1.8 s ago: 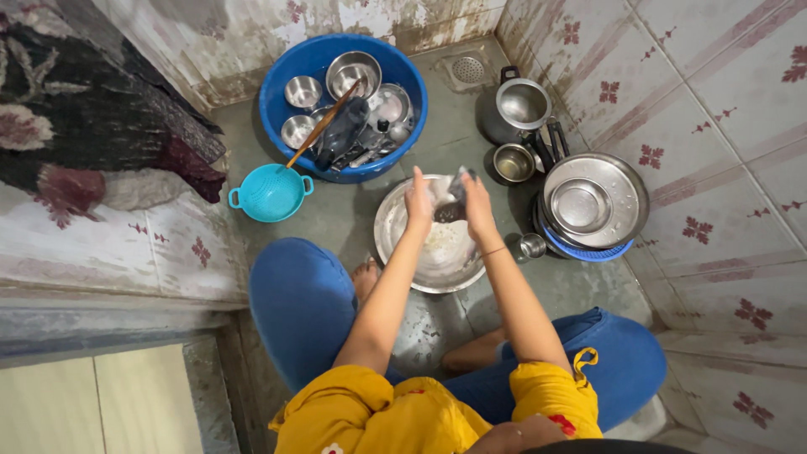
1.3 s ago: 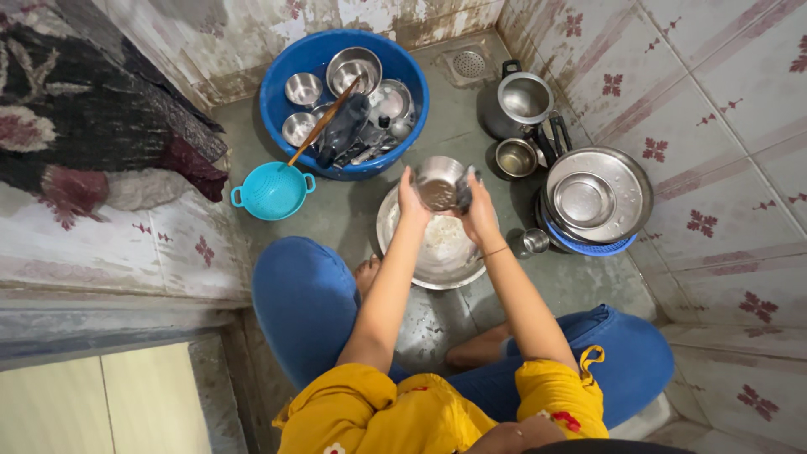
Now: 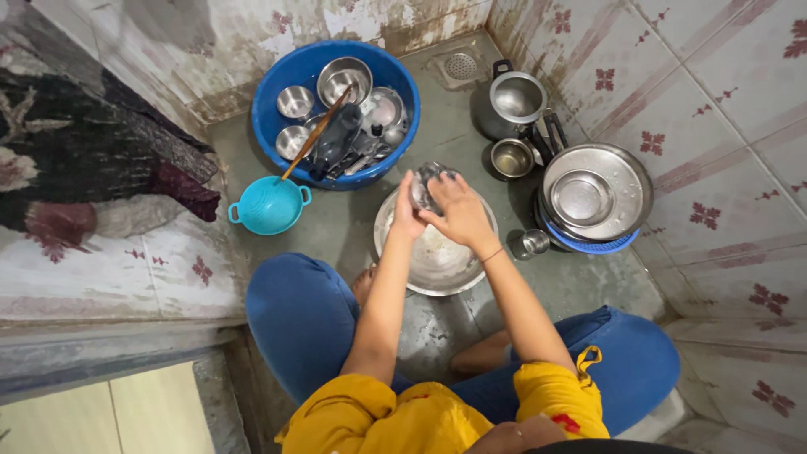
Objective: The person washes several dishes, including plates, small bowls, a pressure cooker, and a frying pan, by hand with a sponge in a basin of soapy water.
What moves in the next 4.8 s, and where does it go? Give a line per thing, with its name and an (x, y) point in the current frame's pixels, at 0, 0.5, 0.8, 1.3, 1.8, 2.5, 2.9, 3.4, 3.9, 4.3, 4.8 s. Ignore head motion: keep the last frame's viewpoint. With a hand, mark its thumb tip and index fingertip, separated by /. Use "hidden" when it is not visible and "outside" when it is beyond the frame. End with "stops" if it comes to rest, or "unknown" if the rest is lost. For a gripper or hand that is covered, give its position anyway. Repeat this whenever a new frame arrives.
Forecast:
small steel bowl: (427, 187) (430, 187) (431, 187) (428, 185) (436, 197) (449, 208) (425, 141) (378, 92) (389, 98) stops
steel tumbler: (532, 243) (532, 243) (532, 243) (532, 243) (532, 243) (532, 243) (532, 243) (532, 243) (539, 247) (503, 165) (434, 126)
dark scrub sponge: (431, 180) (433, 183) (430, 187) (427, 194) (447, 209) (463, 216) (470, 219) (452, 208) (463, 200) (474, 186) (494, 163)
left hand: (407, 173)/(427, 172) (410, 173)/(433, 174) (408, 175)/(431, 177) (404, 178)/(424, 177) (417, 181)/(428, 181) (428, 189)/(439, 190) (434, 130)/(431, 125) (413, 91)/(411, 83) (544, 253)/(542, 248) (503, 141)/(497, 153) (407, 110)/(416, 117)
right hand: (421, 213)/(430, 186) (430, 207)/(433, 183) (431, 204)/(426, 208) (426, 207)/(433, 211) (439, 226)/(439, 211) (474, 184)/(467, 188) (476, 207)/(474, 203) (451, 217)/(450, 200) (453, 207)/(464, 189) (450, 208)/(448, 201) (510, 168)/(504, 154)

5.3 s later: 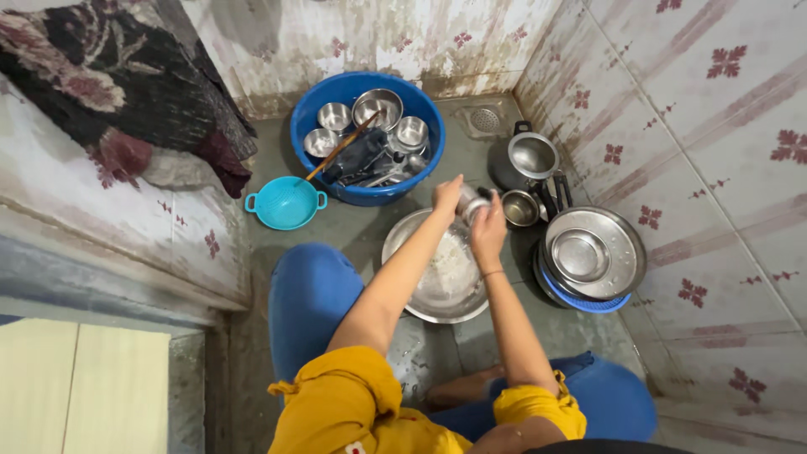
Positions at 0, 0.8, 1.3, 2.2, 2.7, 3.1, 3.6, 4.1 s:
steel tumbler: (469, 203) (487, 211) (466, 206) (471, 205) (493, 204) (492, 206) (485, 207) (463, 217)
dark scrub sponge: (485, 195) (517, 205) (486, 220) (489, 216) (514, 214) (513, 210) (511, 206) hidden
left hand: (465, 169)/(467, 181) (487, 194)/(493, 201) (467, 185)/(469, 185) (469, 179)/(464, 174) (500, 205)/(482, 192) (496, 194)/(480, 192) (481, 188)/(471, 192) (468, 188)/(466, 197)
right hand: (484, 206)/(490, 196) (510, 194)/(510, 201) (454, 228)/(451, 207) (493, 204)/(486, 201) (518, 206)/(514, 206) (516, 205)/(509, 202) (505, 207)/(499, 202) (455, 231)/(453, 217)

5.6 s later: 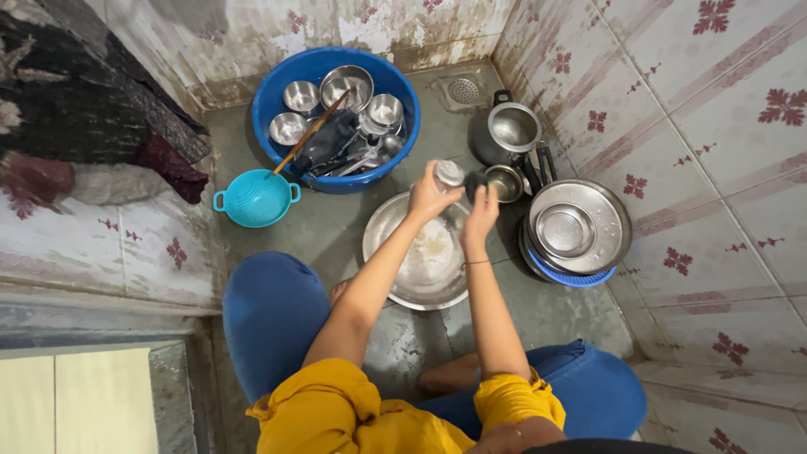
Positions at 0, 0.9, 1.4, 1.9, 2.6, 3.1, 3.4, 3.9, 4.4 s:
steel tumbler: (448, 177) (457, 184) (464, 194) (437, 184) (447, 192) (447, 195) (459, 201) (451, 194) (447, 194)
dark scrub sponge: (475, 185) (461, 176) (452, 191) (443, 206) (459, 206) (454, 207) (455, 202) (455, 193) (455, 185)
left hand: (460, 187)/(437, 161) (462, 195)/(451, 173) (473, 211)/(461, 185) (432, 163)/(425, 169) (438, 169)/(441, 170) (440, 174)/(445, 178) (454, 179)/(449, 175) (440, 169)/(442, 164) (445, 172)/(441, 177)
right hand: (477, 188)/(478, 179) (469, 182)/(465, 172) (473, 182)/(468, 176) (432, 199)/(450, 182) (438, 196)/(458, 180) (438, 199)/(454, 184) (479, 192)/(473, 189) (467, 188)/(467, 182) (458, 190)/(458, 182)

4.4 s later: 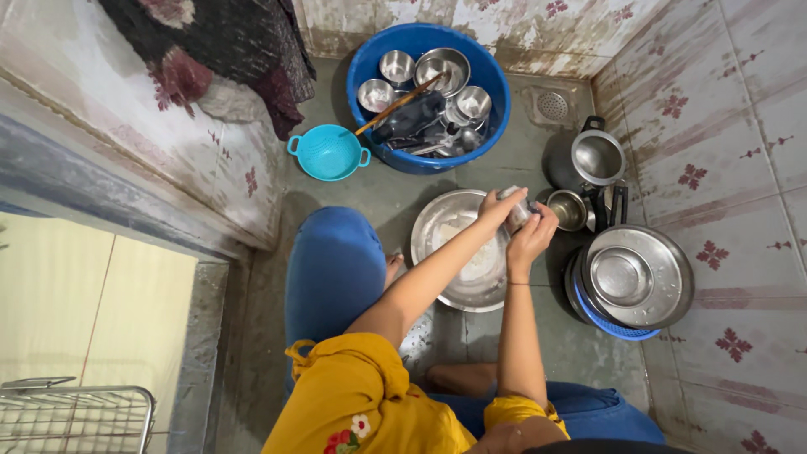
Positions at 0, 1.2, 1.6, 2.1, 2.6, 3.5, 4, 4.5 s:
steel tumbler: (517, 213) (495, 216) (483, 209) (460, 119) (487, 137) stops
dark scrub sponge: (533, 208) (505, 230) (491, 235) (488, 229) (484, 230) (463, 221) (465, 234) (509, 254)
wire dish rack: (76, 421) (76, 421) (76, 421) (76, 421) (76, 421) (76, 421) (76, 421) outside
left hand: (522, 191)/(514, 194) (496, 194)/(495, 199) (481, 182)/(482, 184) (467, 117)/(439, 127) (448, 154)/(443, 151) (425, 160)/(421, 158) (386, 204)/(379, 202) (174, 293)/(130, 295)
right hand: (535, 214)/(537, 206) (520, 223)/(523, 212) (501, 230)/(496, 228) (496, 229)/(494, 222) (492, 228)/(490, 222) (471, 219)/(468, 213) (470, 235)/(468, 226) (461, 226)/(458, 224)

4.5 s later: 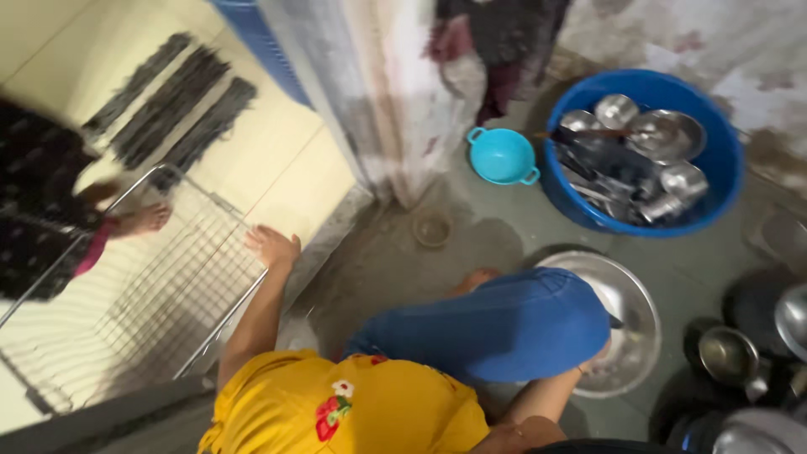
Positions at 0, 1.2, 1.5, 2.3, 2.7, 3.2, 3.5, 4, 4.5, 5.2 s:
dark scrub sponge: (614, 322) (609, 327) (604, 318) (623, 323) (627, 349) (693, 344) (755, 340) (723, 320) (746, 318) hidden
small tarnished steel pot: (728, 356) (728, 356) (728, 356) (724, 290) (723, 264) (721, 337) (711, 331) (696, 326) (721, 322) (726, 310)
wire dish rack: (132, 296) (271, 240) (271, 240) (271, 240) (271, 240) (271, 240) (271, 240) (271, 240) (271, 240) hidden
left hand: (299, 236)/(269, 224) (594, 237)/(591, 227) (647, 338)/(650, 333) (700, 254)/(700, 264) (704, 216)/(693, 227) (712, 271)/(724, 290) (730, 285)/(707, 307) (717, 294)/(688, 310) (719, 284)/(693, 306) (715, 276)/(697, 298)
right hand: (568, 273)/(565, 270) (613, 322)/(619, 318) (578, 312)/(599, 301) (587, 318)/(614, 312) (644, 346)/(641, 339) (712, 305)/(737, 297) (795, 352)/(780, 335) (758, 326)/(751, 316) (721, 326)/(747, 310) (730, 327)/(774, 313)

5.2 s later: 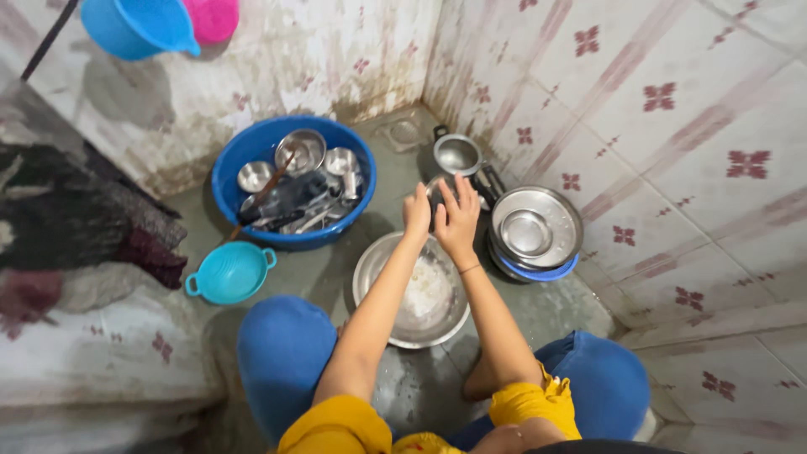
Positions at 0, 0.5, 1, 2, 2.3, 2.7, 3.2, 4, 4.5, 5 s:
dark scrub sponge: hidden hidden hidden hidden (458, 235) (416, 264) (397, 275) (416, 249) (429, 229) hidden
small tarnished steel pot: (438, 198) (446, 214) (443, 226) (440, 218) (430, 248) (394, 251) (398, 247) (405, 221) (440, 208) (443, 217)
left hand: (421, 185)/(431, 202) (431, 182)/(439, 200) (438, 192)/(439, 215) (400, 200)/(425, 201) (413, 229)/(423, 228) (384, 237)/(382, 222) (386, 233)/(387, 217) (391, 209)/(392, 195) (428, 190)/(442, 181) (437, 204)/(452, 198)
right hand: (440, 207)/(442, 182) (460, 197)/(458, 189) (449, 203)/(450, 208) (468, 214)/(457, 212) (470, 219)/(453, 225) (409, 258)/(417, 249) (389, 285)/(392, 264) (391, 241)/(395, 236) (428, 241)/(429, 227) (424, 245)/(426, 240)

